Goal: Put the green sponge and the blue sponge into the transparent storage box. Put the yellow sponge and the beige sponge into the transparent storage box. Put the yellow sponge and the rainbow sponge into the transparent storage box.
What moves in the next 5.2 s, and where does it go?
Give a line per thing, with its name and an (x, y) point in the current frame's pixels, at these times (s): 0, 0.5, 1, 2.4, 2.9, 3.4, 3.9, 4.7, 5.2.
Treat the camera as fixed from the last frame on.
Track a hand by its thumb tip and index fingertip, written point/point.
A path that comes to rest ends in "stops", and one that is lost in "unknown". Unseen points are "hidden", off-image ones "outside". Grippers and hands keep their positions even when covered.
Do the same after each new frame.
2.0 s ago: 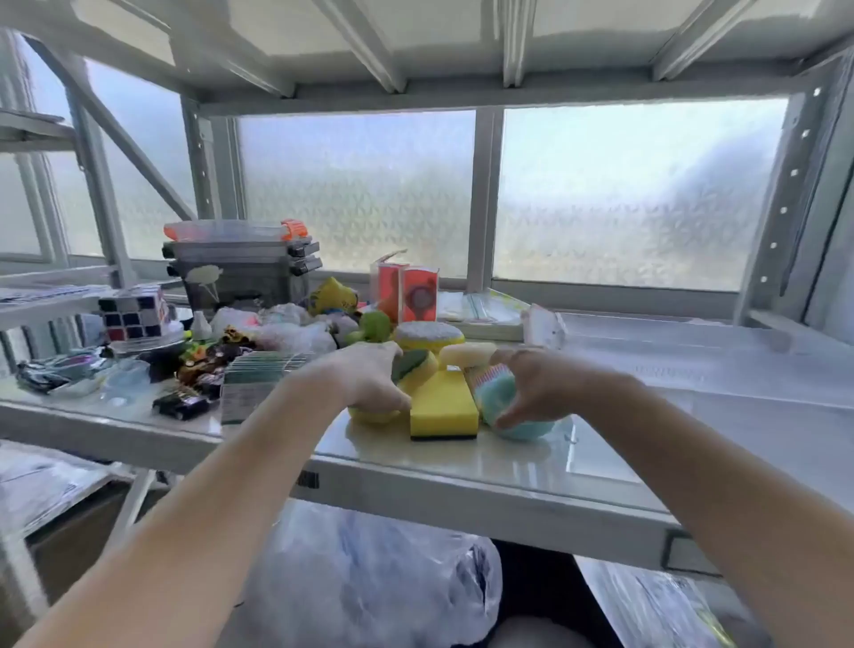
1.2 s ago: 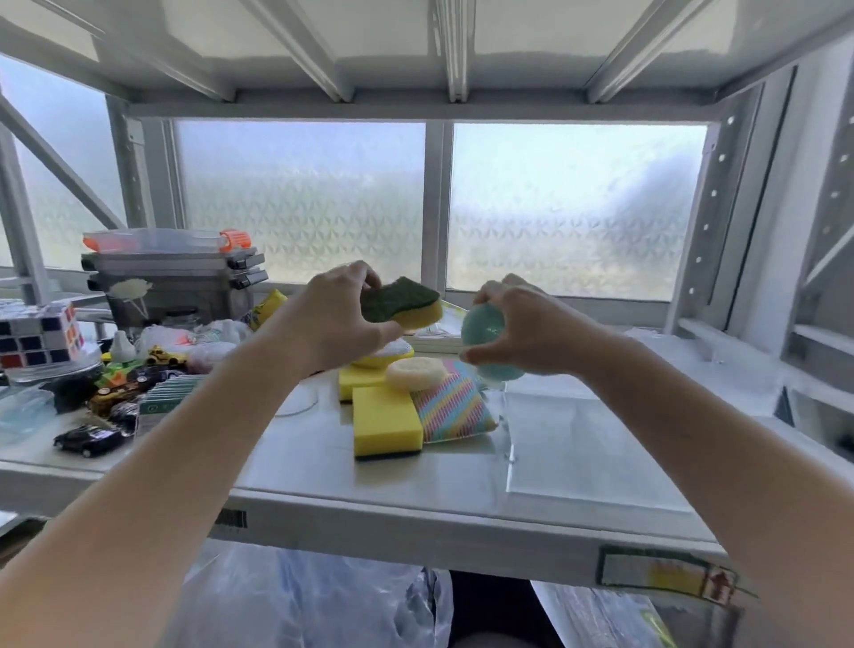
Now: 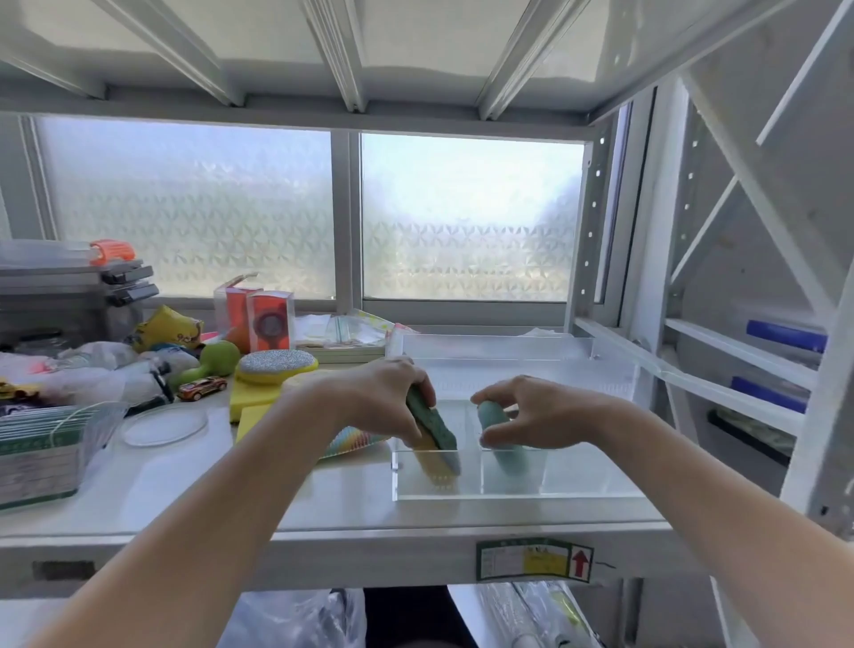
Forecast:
yellow rectangular sponge: (254, 421) (254, 421) (254, 421) (234, 401) (350, 294) (441, 313) (433, 334) (442, 342) (442, 342)
beige round sponge: (312, 386) (312, 386) (312, 386) (286, 347) (481, 308) (558, 431) (558, 445) stops
rainbow striped sponge: (350, 441) (350, 441) (350, 441) (350, 441) (350, 441) (350, 441) (350, 441) (350, 441) (363, 420)
left hand: (421, 437)/(436, 403) (434, 441)/(446, 406) (310, 383)/(279, 339) (272, 413)/(190, 344) (349, 283)/(304, 260) (433, 316)/(403, 281) (430, 333)/(407, 318) (337, 341)/(328, 328) (296, 393)/(281, 343)
right hand: (474, 436)/(466, 396) (463, 432)/(452, 395) (346, 361)/(350, 326) (267, 366)/(307, 331) (473, 300)/(498, 299) (539, 408)/(552, 401) (520, 400)/(552, 413) (399, 354)/(419, 356) (297, 419)/(324, 387)

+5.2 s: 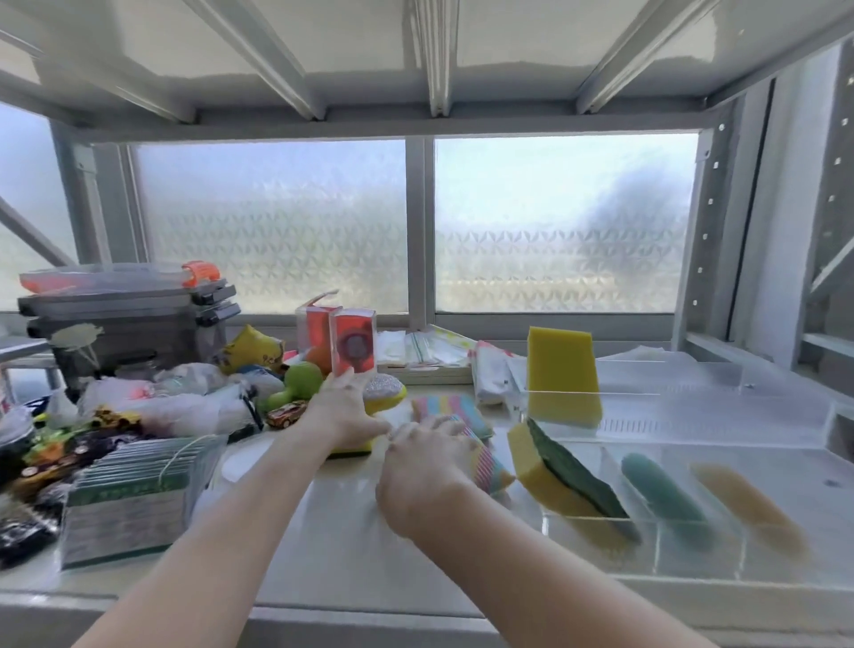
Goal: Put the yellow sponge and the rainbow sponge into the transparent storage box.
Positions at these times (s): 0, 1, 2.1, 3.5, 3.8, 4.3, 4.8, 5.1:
yellow oval sponge with silver face: (376, 391) (387, 294) (811, 459) (832, 480) stops
rainbow striped sponge: (478, 462) (451, 389) (853, 318) (713, 390) (723, 387) stops
yellow rectangular sponge: (351, 445) (351, 445) (351, 445) (351, 445) (351, 445) (350, 433) (342, 424) (355, 349)
rainbow striped sponge: (451, 413) (451, 413) (451, 413) (451, 413) (451, 413) (423, 435) (415, 418) (440, 322)
left hand: (391, 423)/(370, 366) (384, 285)/(372, 289) (833, 427)/(777, 416) (616, 386)/(592, 365) (479, 344)/(462, 327) (368, 440)/(320, 401) (358, 432)/(313, 405) (373, 363)/(311, 332)
right hand: (403, 459)/(425, 419) (415, 390)/(483, 341) (796, 306)/outside (643, 380)/(712, 367) (548, 322)/(571, 285) (400, 425)/(423, 414) (392, 419)/(426, 399) (402, 308)/(444, 305)

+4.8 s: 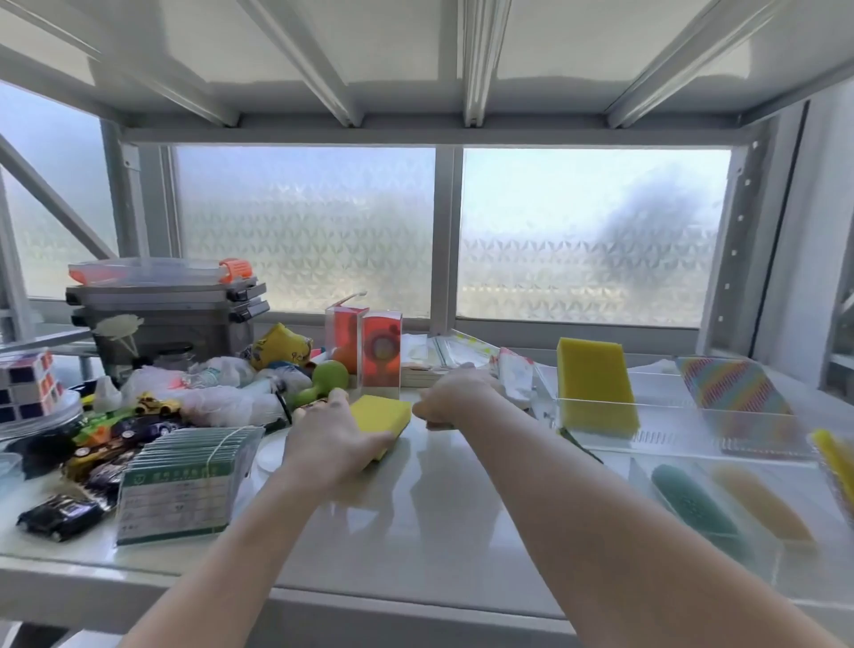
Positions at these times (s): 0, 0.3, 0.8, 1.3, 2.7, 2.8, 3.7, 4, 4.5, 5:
yellow rectangular sponge: (596, 386) (596, 386) (596, 386) (596, 386) (621, 348) (622, 350) (664, 355) (656, 362) (663, 364) (665, 362)
yellow rectangular sponge: (375, 422) (395, 349) (637, 311) (631, 340) (615, 367) (617, 367) (652, 396) (639, 402) (638, 401) (634, 397)
rainbow striped sponge: (443, 420) (481, 327) (795, 314) (780, 375) outside stops
left hand: (389, 430)/(345, 402) (410, 364)/(349, 332) (659, 334)/(561, 295) (651, 361)/(563, 316) (597, 353)/(556, 372) (599, 353)/(554, 373) (619, 387)/(611, 333) (599, 384)/(592, 328) (590, 391)/(582, 346) (577, 386)/(581, 352)
right hand: (418, 420)/(450, 402) (440, 313)/(477, 311) (706, 315)/(786, 296) (685, 377)/(755, 366) (610, 350)/(611, 366) (608, 355)/(606, 366) (658, 377)/(632, 318) (664, 385)/(628, 336) (656, 399)/(620, 357) (646, 396)/(619, 360)

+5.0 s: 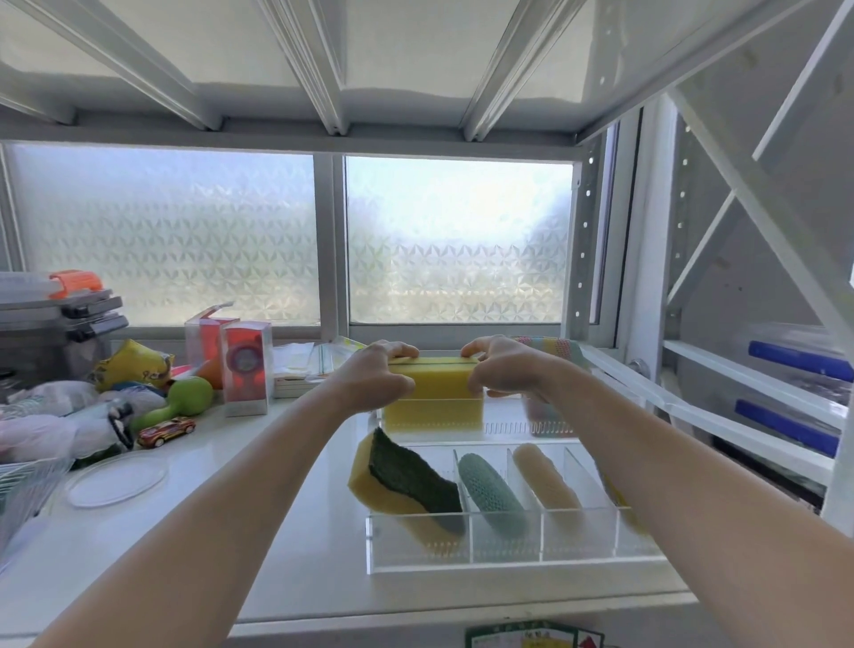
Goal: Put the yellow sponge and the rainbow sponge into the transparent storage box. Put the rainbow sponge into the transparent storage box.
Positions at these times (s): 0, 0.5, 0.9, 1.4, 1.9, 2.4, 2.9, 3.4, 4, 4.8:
yellow oval sponge with silver face: (622, 501) (622, 501) (622, 501) (622, 501) (622, 501) (622, 501) (622, 501) (622, 501) (622, 501) (633, 475)
rainbow striped sponge: (556, 365) (556, 365) (556, 365) (558, 372) (566, 343) (562, 353) (562, 353) (558, 356) (566, 362) (546, 358)
rainbow striped sponge: (554, 387) (554, 387) (554, 387) (582, 383) (588, 356) (571, 374) (568, 376) (564, 377) (564, 383) (552, 381)
left hand: (409, 387)/(421, 353) (406, 386)/(418, 353) (464, 351)/(461, 313) (538, 389)/(529, 402) (539, 344)/(545, 322) (540, 360)/(548, 334) (538, 363)/(538, 346) (534, 372)/(525, 349) (551, 358)/(549, 321) (578, 495)/(548, 436)
right hand: (472, 390)/(459, 358) (467, 388)/(457, 351) (511, 333)/(517, 307) (566, 369)/(575, 344) (576, 345)/(596, 287) (587, 341)/(573, 348) (586, 362)/(573, 364) (577, 364)/(570, 352) (579, 357)/(569, 324) (605, 490)/(581, 410)

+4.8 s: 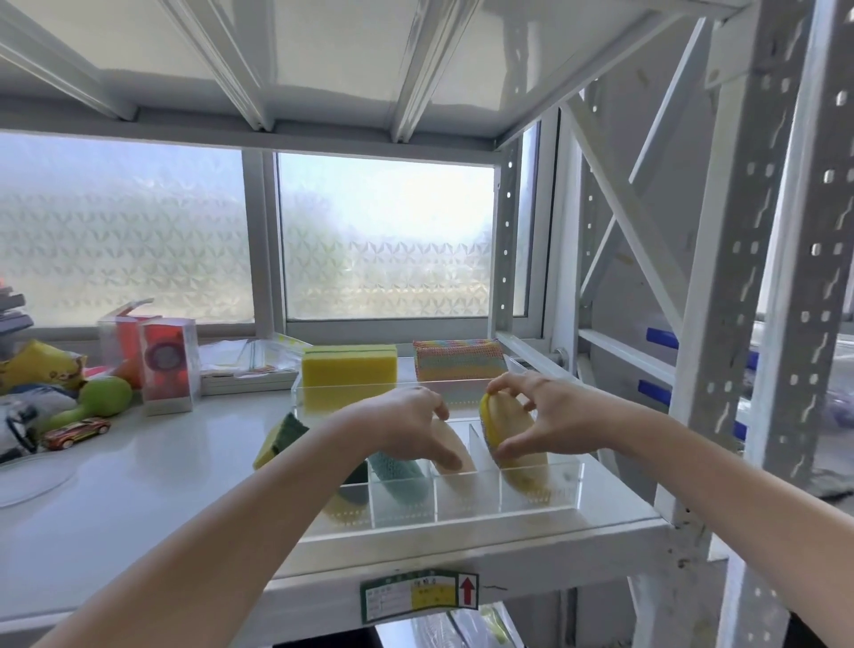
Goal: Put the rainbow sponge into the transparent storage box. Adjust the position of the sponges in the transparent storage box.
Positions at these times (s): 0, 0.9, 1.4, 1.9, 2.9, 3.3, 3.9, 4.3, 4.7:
yellow oval sponge with silver face: (512, 441) (508, 451) (507, 450) (476, 473) stops
left hand: (469, 462)/(453, 415) (467, 464)/(459, 416) (460, 452)/(451, 407) (312, 456)/(324, 410) (309, 474)/(323, 426) (309, 474)/(323, 428) (324, 422)/(325, 396) (305, 364)/(298, 341) (317, 371)/(314, 347)
right hand: (490, 456)/(478, 389) (485, 453)/(461, 408) (477, 449)/(458, 399) (371, 468)/(361, 415) (368, 475)/(358, 434) (366, 475)/(356, 432) (358, 432)/(360, 401) (380, 364)/(398, 321) (383, 373)/(380, 336)

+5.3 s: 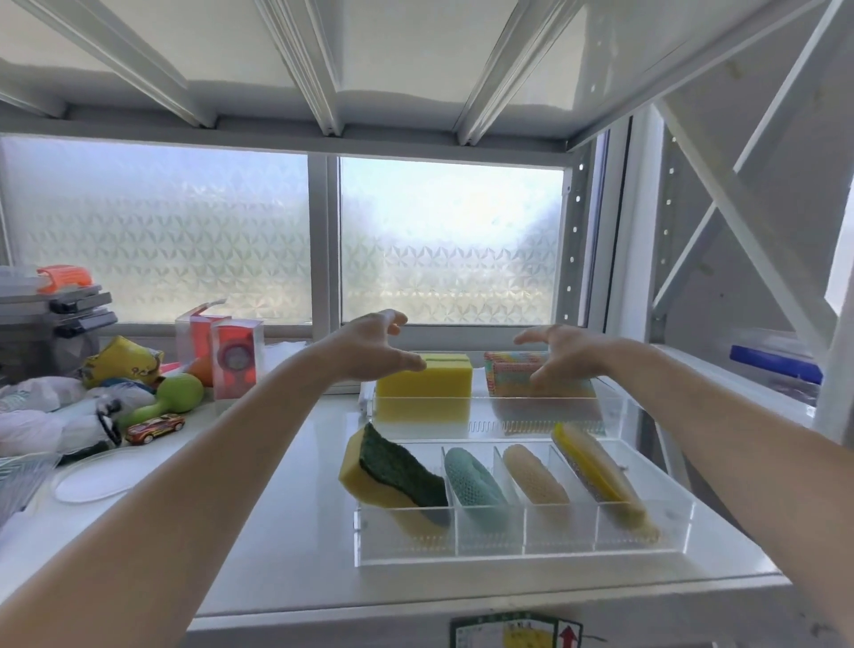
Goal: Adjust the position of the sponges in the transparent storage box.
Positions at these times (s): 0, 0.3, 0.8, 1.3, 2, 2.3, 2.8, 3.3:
yellow oval sponge with silver face: (599, 474) (599, 474) (599, 474) (599, 474) (602, 477) (605, 479) (621, 503) (621, 503)
rainbow striped sponge: (518, 357) (530, 358) (529, 359) (528, 361) (541, 363) stops
left hand: (427, 363)/(409, 316) (427, 369)/(422, 326) (443, 378)/(445, 349) (440, 378)/(442, 347) (557, 490)/(540, 440) (557, 494)/(545, 443) (472, 450)/(466, 396) (376, 495)/(392, 431)
right hand: (528, 383)/(512, 340) (534, 391)/(517, 353) (537, 390)/(518, 356) (520, 376)/(508, 340) (584, 494)/(545, 432) (584, 495)/(548, 439) (510, 472)/(487, 410) (452, 494)/(429, 450)

